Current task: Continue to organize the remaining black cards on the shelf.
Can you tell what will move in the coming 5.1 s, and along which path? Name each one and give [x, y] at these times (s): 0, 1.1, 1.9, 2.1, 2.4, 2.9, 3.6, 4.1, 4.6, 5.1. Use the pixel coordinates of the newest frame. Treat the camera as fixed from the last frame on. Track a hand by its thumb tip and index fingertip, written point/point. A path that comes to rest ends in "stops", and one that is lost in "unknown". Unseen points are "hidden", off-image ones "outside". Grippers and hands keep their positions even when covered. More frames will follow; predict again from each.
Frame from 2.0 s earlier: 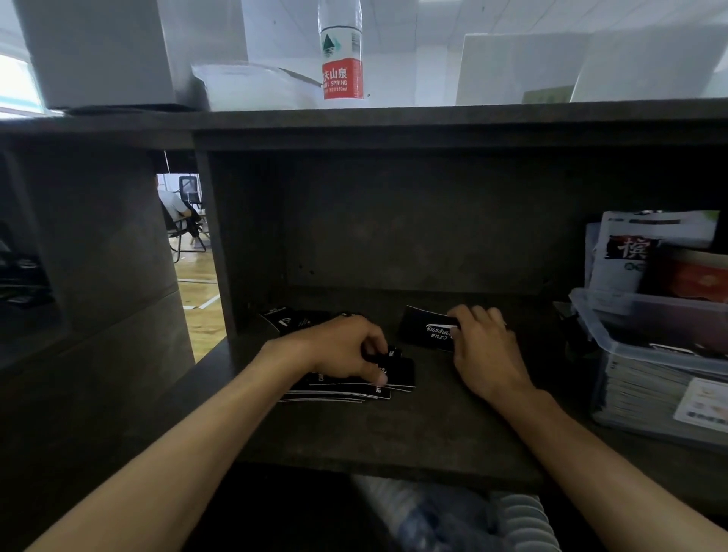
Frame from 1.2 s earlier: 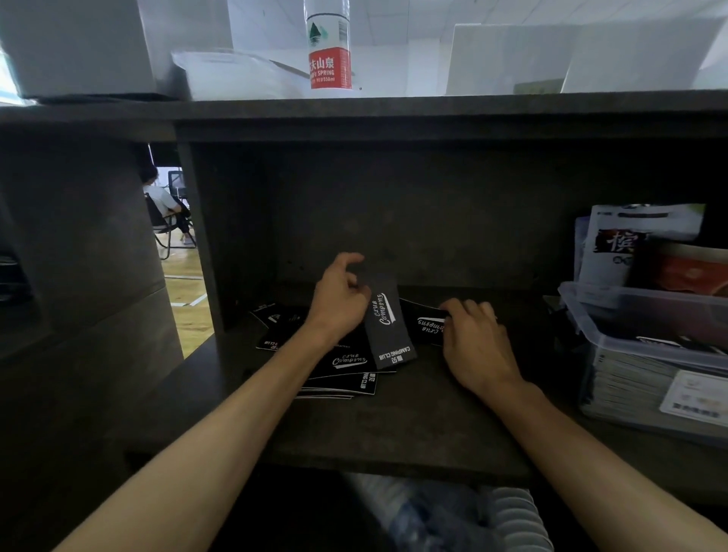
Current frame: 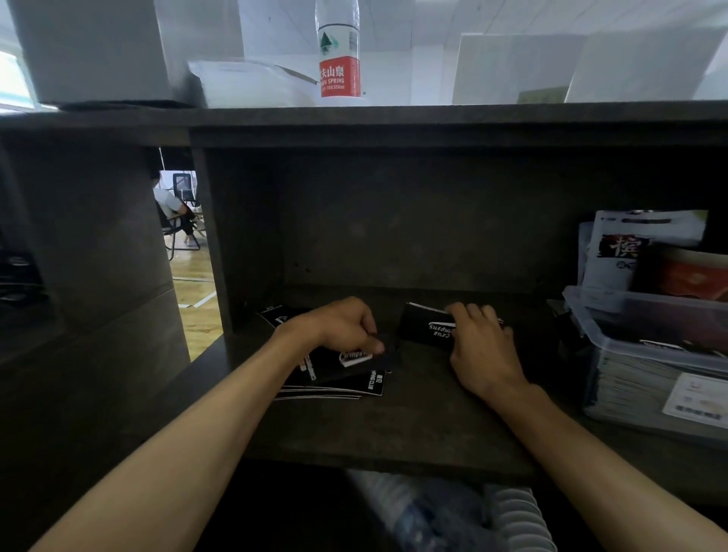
black card: hidden [356, 353] [383, 309] hidden hidden hidden hidden hidden hidden hidden
black card: hidden hidden hidden hidden [352, 347] [367, 328] [426, 329] hidden hidden hidden
black card: hidden [337, 374] [337, 374] [337, 374] [337, 374] [337, 374] [337, 374] [335, 377] [361, 351] [387, 329]
left hand: [382, 349]/[375, 337] [373, 353]/[372, 335] [392, 302]/[394, 304] [387, 347]/[382, 347] [359, 352]/[350, 332] [353, 315]/[363, 296] [406, 319]/[423, 290] [355, 388]/[359, 355] [375, 342]/[379, 345] [382, 309]/[402, 302]
right hand: [452, 339]/[446, 306] [442, 330]/[446, 309] [443, 327]/[448, 308] [443, 327]/[448, 308] [443, 326]/[448, 310] [449, 322]/[456, 305] [442, 335]/[448, 308] [447, 342]/[442, 305] [446, 339]/[444, 306] [442, 334]/[444, 304]

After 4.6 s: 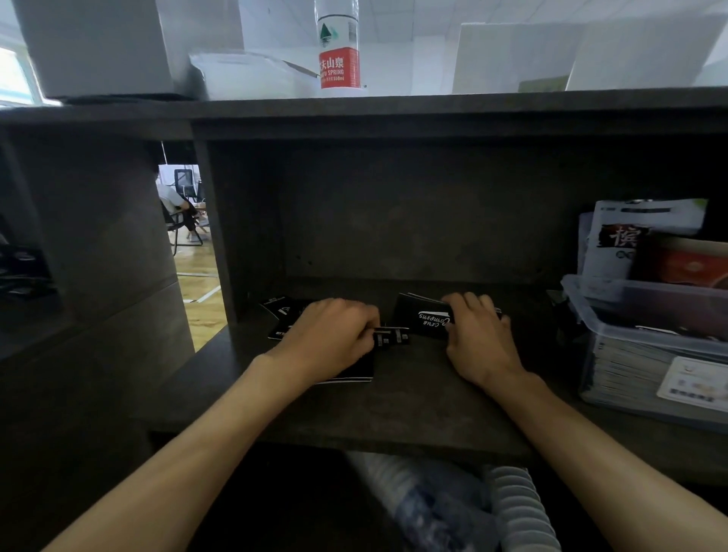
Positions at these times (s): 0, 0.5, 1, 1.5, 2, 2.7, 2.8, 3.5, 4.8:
black card: [362, 338] [388, 318] [427, 320] hidden hidden hidden hidden hidden hidden
black card: hidden hidden hidden [351, 353] [367, 346] [424, 319] hidden hidden hidden
black card: hidden hidden hidden hidden hidden hidden [357, 348] [394, 324] hidden
left hand: [376, 330]/[379, 333] [382, 298]/[402, 292] [419, 314]/[428, 284] [353, 355]/[359, 345] [369, 344]/[370, 346] [413, 314]/[420, 291] [376, 341]/[380, 320] [384, 299]/[389, 292] [425, 305]/[418, 291]
right hand: [446, 328]/[443, 295] [442, 323]/[444, 293] [441, 323]/[441, 296] [442, 320]/[443, 296] [442, 321]/[441, 297] [443, 321]/[440, 295] [442, 322]/[441, 296] [441, 299]/[438, 304] [436, 314]/[444, 299]

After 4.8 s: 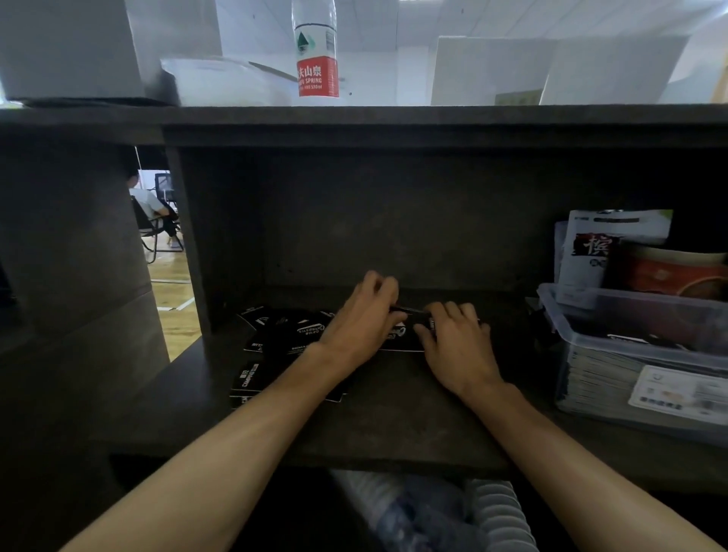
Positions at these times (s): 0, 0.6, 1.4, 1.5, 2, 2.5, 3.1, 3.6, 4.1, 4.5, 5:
stack of black cards: [421, 324] [408, 325] [413, 325] [412, 324] [413, 327] [415, 328] [408, 327] [408, 327] [409, 326] [406, 324] [411, 328]
black card: hidden [315, 346] [331, 312] [331, 306] [354, 321] [405, 327] hidden hidden hidden hidden hidden
black card: hidden [291, 382] [291, 382] [291, 382] [291, 382] [291, 382] [291, 382] [306, 365] [343, 300] [383, 319] hidden
black card: hidden hidden hidden hidden hidden hidden hidden hidden [294, 371] [294, 371] [309, 372]
left hand: [404, 314]/[397, 300] [315, 344]/[314, 321] [302, 317]/[323, 313] [308, 311]/[319, 309] [350, 302]/[344, 312] [396, 299]/[394, 299] [314, 356]/[322, 337] [294, 384]/[298, 347] [328, 314]/[314, 255] [372, 329]/[357, 307] [319, 377]/[324, 354]

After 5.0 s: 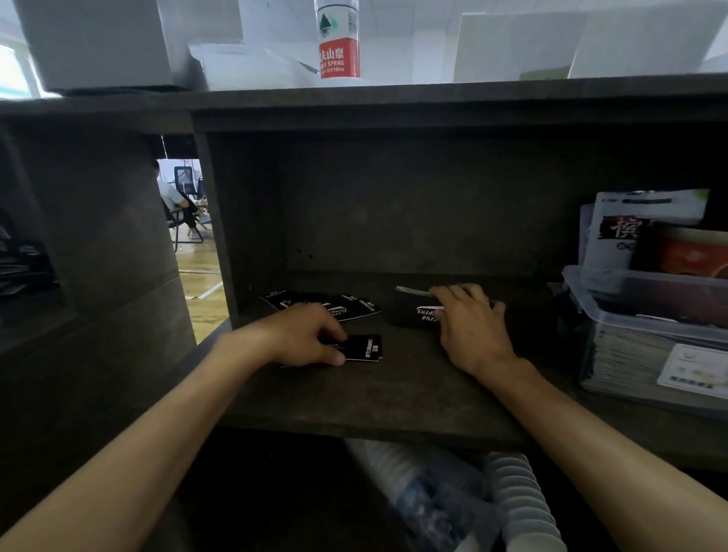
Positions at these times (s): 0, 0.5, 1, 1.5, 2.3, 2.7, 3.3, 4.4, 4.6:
stack of black cards: [432, 310] [434, 307] [431, 308] [419, 310] [426, 310] [420, 309] [422, 310] [419, 308] [415, 309]
black card: [336, 347] [353, 318] [410, 309] hidden hidden hidden hidden hidden hidden
black card: hidden [342, 359] [342, 359] [332, 371] [414, 311] hidden hidden hidden hidden
black card: hidden hidden hidden hidden [326, 311] [326, 311] [335, 315] [362, 313] [404, 311]
left hand: [343, 356]/[347, 334] [366, 299]/[374, 305] [422, 301]/[403, 260] [350, 371]/[349, 349] [407, 320]/[384, 276] [392, 316]/[390, 274] [332, 318]/[314, 304] [336, 293]/[348, 285] [394, 309]/[390, 268]
right hand: [436, 312]/[432, 285] [435, 310]/[434, 285] [429, 308]/[432, 286] [430, 306]/[429, 289] [425, 315]/[426, 287] [409, 315]/[415, 288] [408, 311]/[418, 286] [414, 300]/[418, 289] [410, 311]/[417, 288]

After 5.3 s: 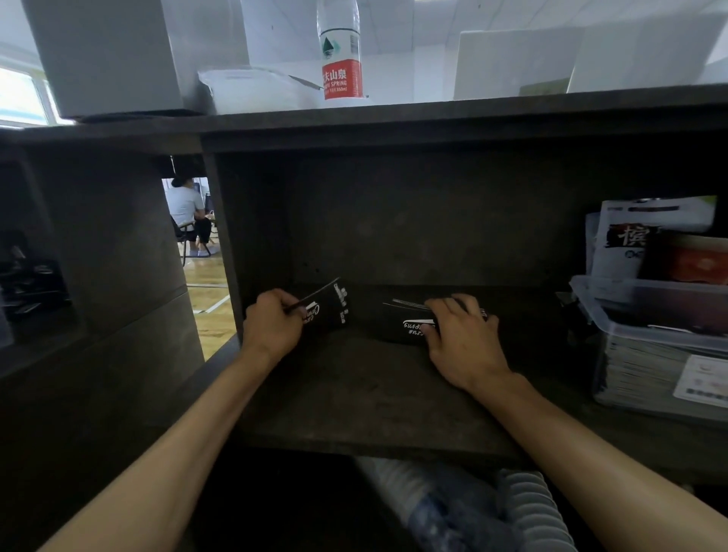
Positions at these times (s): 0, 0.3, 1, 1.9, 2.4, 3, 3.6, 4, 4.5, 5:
stack of black cards: [422, 322] [421, 321] [413, 322] [392, 311] stops
black card: [314, 310] [311, 318] [400, 325] hidden hidden hidden hidden hidden hidden hidden
black card: hidden hidden [295, 333] [372, 315] hidden hidden hidden hidden hidden hidden
black card: hidden hidden hidden [280, 329] [280, 329] [334, 281] [372, 316] hidden hidden hidden
black card: hidden hidden hidden hidden hidden hidden hidden [322, 320] [355, 306] [324, 278]
left hand: [299, 308]/[299, 302] [301, 313]/[301, 306] [384, 310]/[382, 279] [361, 303]/[367, 275] [346, 303]/[347, 292] [319, 286]/[318, 262] [348, 302]/[345, 324] [321, 319]/[305, 318] [335, 300]/[343, 294] [331, 280]/[326, 300]
right hand: [422, 324]/[427, 298] [422, 322]/[427, 298] [421, 324]/[423, 298] [387, 310]/[398, 293] [386, 316]/[396, 292] [383, 315]/[395, 291] [385, 310]/[392, 293] [388, 310]/[393, 293] [392, 315]/[396, 293] [388, 309]/[397, 293]

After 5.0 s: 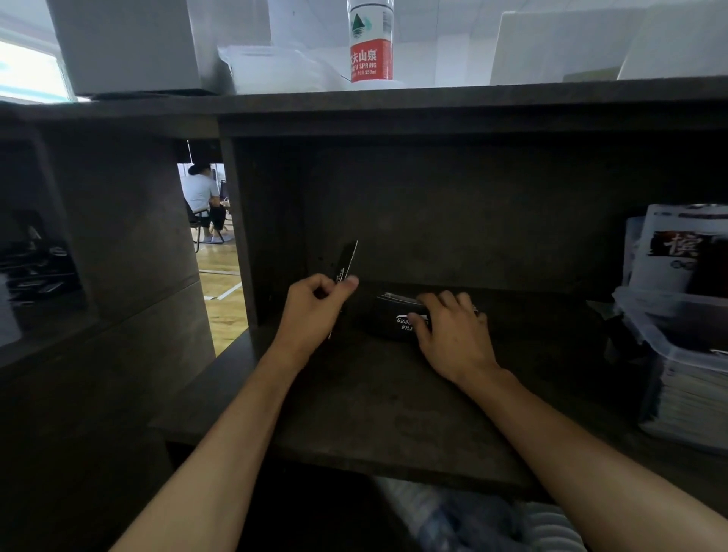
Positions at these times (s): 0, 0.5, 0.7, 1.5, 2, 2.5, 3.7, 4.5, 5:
black card: [344, 277] [353, 301] [350, 300] hidden hidden hidden hidden hidden hidden
black card: hidden hidden hidden [319, 312] [364, 322] hidden hidden hidden hidden
black card: hidden hidden hidden hidden hidden [317, 317] [328, 324] [325, 307] [401, 320]
left hand: [351, 279]/[345, 300] [351, 307]/[311, 253] [350, 303]/[318, 277] [326, 330]/[304, 303] [343, 313]/[357, 291] [326, 326]/[299, 312] [329, 331]/[331, 322] [288, 294]/[304, 279] [392, 318]/[393, 275]

